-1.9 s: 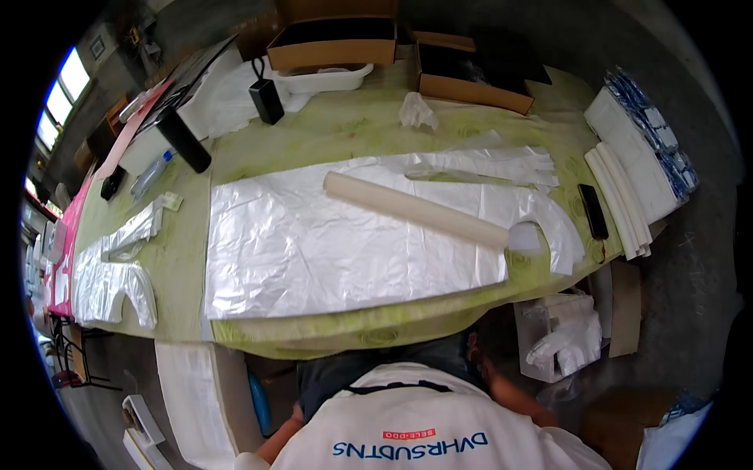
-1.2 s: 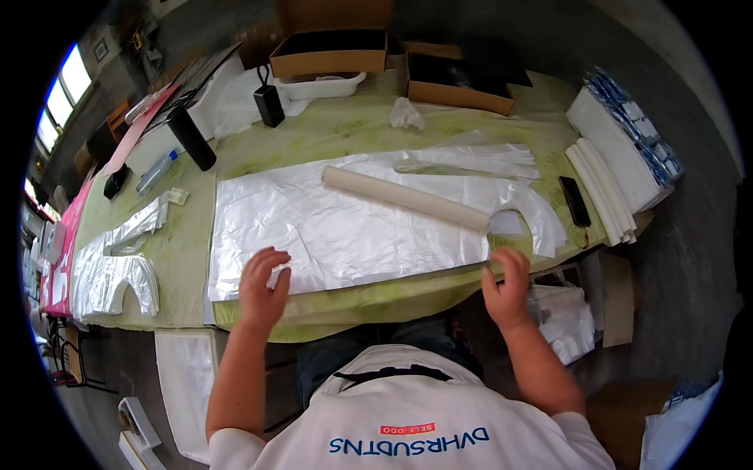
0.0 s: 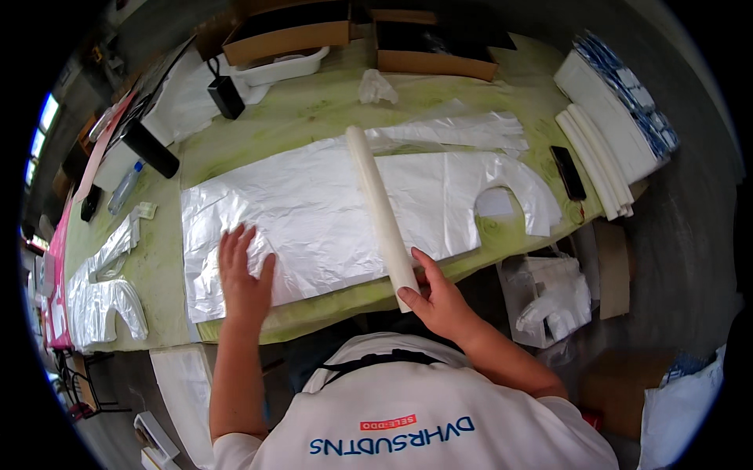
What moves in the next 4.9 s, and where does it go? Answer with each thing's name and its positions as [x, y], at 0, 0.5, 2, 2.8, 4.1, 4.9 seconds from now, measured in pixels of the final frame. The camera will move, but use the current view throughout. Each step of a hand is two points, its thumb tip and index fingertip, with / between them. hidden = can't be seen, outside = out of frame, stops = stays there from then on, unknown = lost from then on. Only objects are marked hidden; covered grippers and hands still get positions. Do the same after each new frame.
white foam tube: [382, 219] [376, 220] [376, 220] [376, 220] [376, 220] [355, 227]
thin white plastic apron: [341, 221] [341, 221] [383, 204] [385, 187] [319, 218] [298, 217]
left hand: [268, 258]/[253, 231] [450, 246]/[446, 231] [451, 234]/[441, 217] [436, 208]/[426, 204] [249, 201]/[243, 184] [349, 261]/[334, 218]
right hand: [400, 293]/[414, 253] [432, 319]/[434, 296] [465, 216]/[479, 201] [454, 222]/[460, 221] [468, 179]/[478, 150] [382, 281]/[373, 263]

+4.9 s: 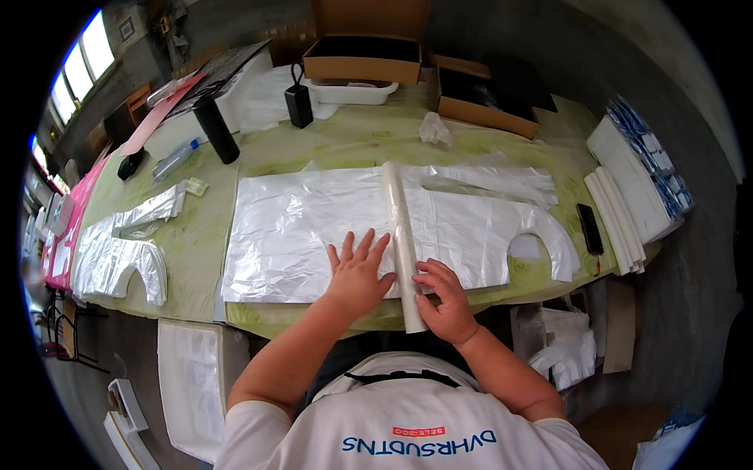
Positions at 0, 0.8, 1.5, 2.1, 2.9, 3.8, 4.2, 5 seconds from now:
white foam tube: [404, 247] [401, 248] [361, 242] [352, 247] [352, 248] [345, 249] [332, 252] [244, 256]
thin white plastic apron: [341, 233] [337, 234] [323, 235] [314, 232] [311, 234] [300, 229] [294, 234] [244, 240]
left hand: [390, 277]/[385, 236] [307, 240]/[299, 229] [399, 273]/[392, 247] [379, 284]/[373, 248] [377, 281]/[373, 246] [347, 266]/[344, 235] [351, 291]/[344, 264] [275, 292]/[243, 252]
right hand: [420, 297]/[417, 279] [417, 301]/[415, 286] [417, 261]/[419, 237] [500, 182]/[521, 176] [434, 218]/[449, 191] [539, 205]/[547, 193] [546, 244]/[547, 238] [465, 329]/[464, 325]

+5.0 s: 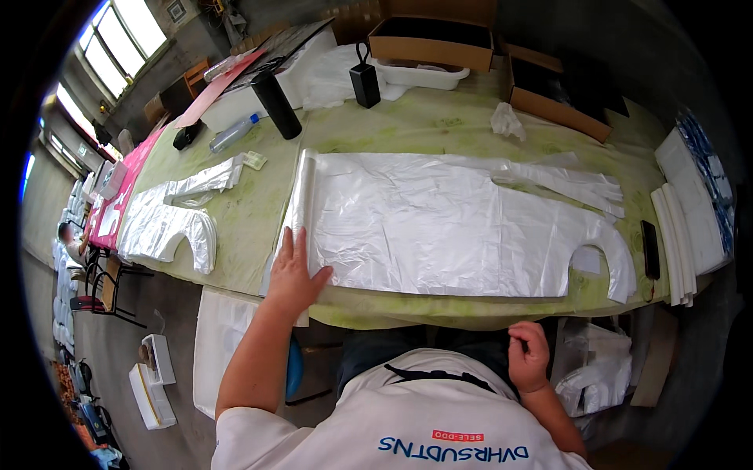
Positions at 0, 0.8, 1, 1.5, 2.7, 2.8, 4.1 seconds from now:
white foam tube: [299, 233] [389, 255] [412, 279] [412, 287] [417, 278] [420, 279] [454, 294]
thin white plastic apron: [300, 217] [390, 235] [414, 258] [413, 272] [413, 267] [415, 266] [446, 279]
left hand: [326, 272]/[298, 229] [390, 308]/[379, 259] [418, 320]/[409, 274] [424, 357]/[389, 310] [432, 341]/[444, 357] [434, 346]/[441, 359] [411, 200]/[406, 203]
right hand: [514, 338]/[513, 334] [441, 309]/[429, 295] [444, 298]/[425, 301] [435, 318]/[428, 325] [439, 325]/[427, 317] [443, 325]/[432, 315] [477, 340]/[472, 325]

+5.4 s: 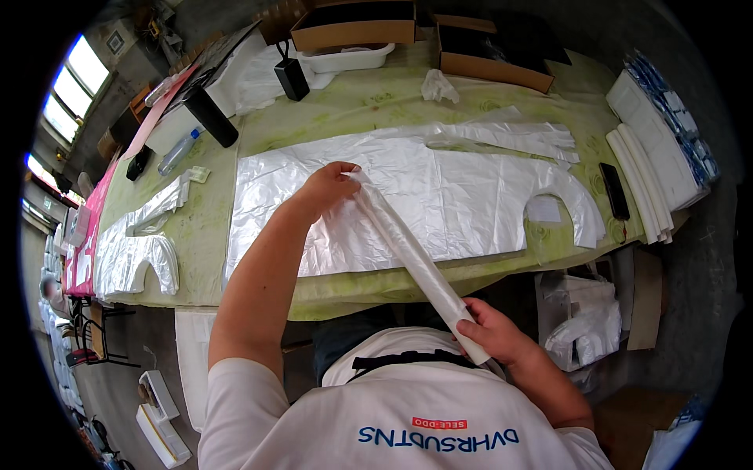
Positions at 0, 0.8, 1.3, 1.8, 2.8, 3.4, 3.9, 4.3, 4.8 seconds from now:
white foam tube: [422, 270] [484, 344] [443, 253] [430, 156] [437, 165] stops
thin white plastic apron: [408, 253] [373, 217] [375, 221] [378, 230] [375, 220] [392, 244] [400, 250] [400, 233] [405, 239]
left hand: [358, 187]/[358, 172] [331, 156]/[328, 128] [379, 310]/[393, 255] [379, 295]/[405, 268] [384, 249]/[367, 206] [390, 291]/[400, 244] [380, 268]/[387, 250] [380, 249]/[373, 216] [413, 267]/[409, 218]
right hand: [455, 324]/[450, 307] [526, 389]/[530, 364] [514, 300]/[515, 266] [471, 201]/[468, 168] [390, 224]/[398, 226] [409, 274]/[413, 254] [427, 264]/[420, 250] [413, 243]/[423, 244] [415, 235]/[418, 217]

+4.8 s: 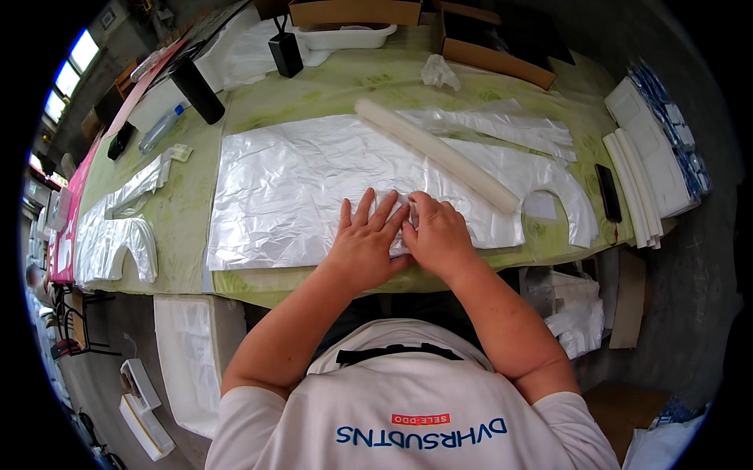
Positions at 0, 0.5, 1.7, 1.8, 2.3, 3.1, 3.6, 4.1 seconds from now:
white foam tube: [438, 155] [438, 155] [438, 155] [438, 155] [438, 155] [443, 170] [407, 203] [396, 209]
thin white plastic apron: [398, 228] [390, 251] [282, 299] [205, 304] [215, 355] hidden hidden hidden
thin white plastic apron: [367, 179] [367, 179] [367, 179] [367, 179] [367, 179] [367, 179] [367, 179] [415, 188]
left hand: [405, 258]/[404, 206] [379, 294]/[387, 292] [267, 322]/[265, 312] [201, 324]/[199, 316] [204, 352]/[203, 346] [248, 296]/[244, 286] [479, 247]/[487, 230] [475, 222]/[468, 217]
right hand: [409, 225]/[412, 206] [409, 257]/[404, 224] [391, 303]/[387, 287] [389, 305]/[384, 290] [369, 316]/[362, 305] [478, 243]/[486, 212] [432, 290]/[445, 265] [478, 293]/[481, 280]

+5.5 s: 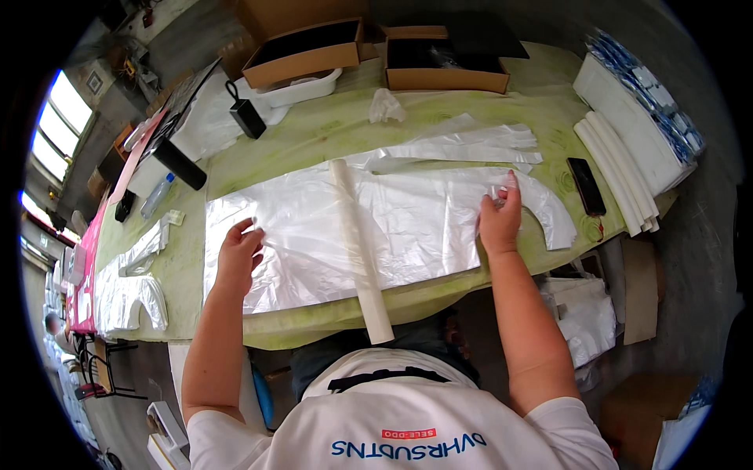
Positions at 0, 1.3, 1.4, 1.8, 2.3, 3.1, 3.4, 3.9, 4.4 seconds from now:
white foam tube: [358, 249] [357, 245] [354, 246] [338, 255] [277, 265] [212, 272] [226, 284] [323, 299] [323, 298]
thin white plastic apron: [324, 241] [310, 236] [303, 236] [290, 239] [257, 246] [215, 255] [229, 265] [321, 276] [321, 279]
left hand: [261, 233]/[256, 221] [287, 252]/[290, 244] [304, 256]/[306, 245] [317, 282]/[324, 263] [268, 298]/[269, 269] [222, 305]/[201, 277] [230, 313]/[210, 288] [334, 342]/[295, 300] [349, 361]/[300, 320]
right hand: [484, 200]/[505, 174] [351, 308]/[340, 278] [343, 308]/[332, 281] [353, 330]/[344, 311] [361, 352]/[351, 343] [374, 352]/[366, 343] [376, 349]/[368, 341] [337, 323]/[338, 319] [324, 324]/[331, 327]

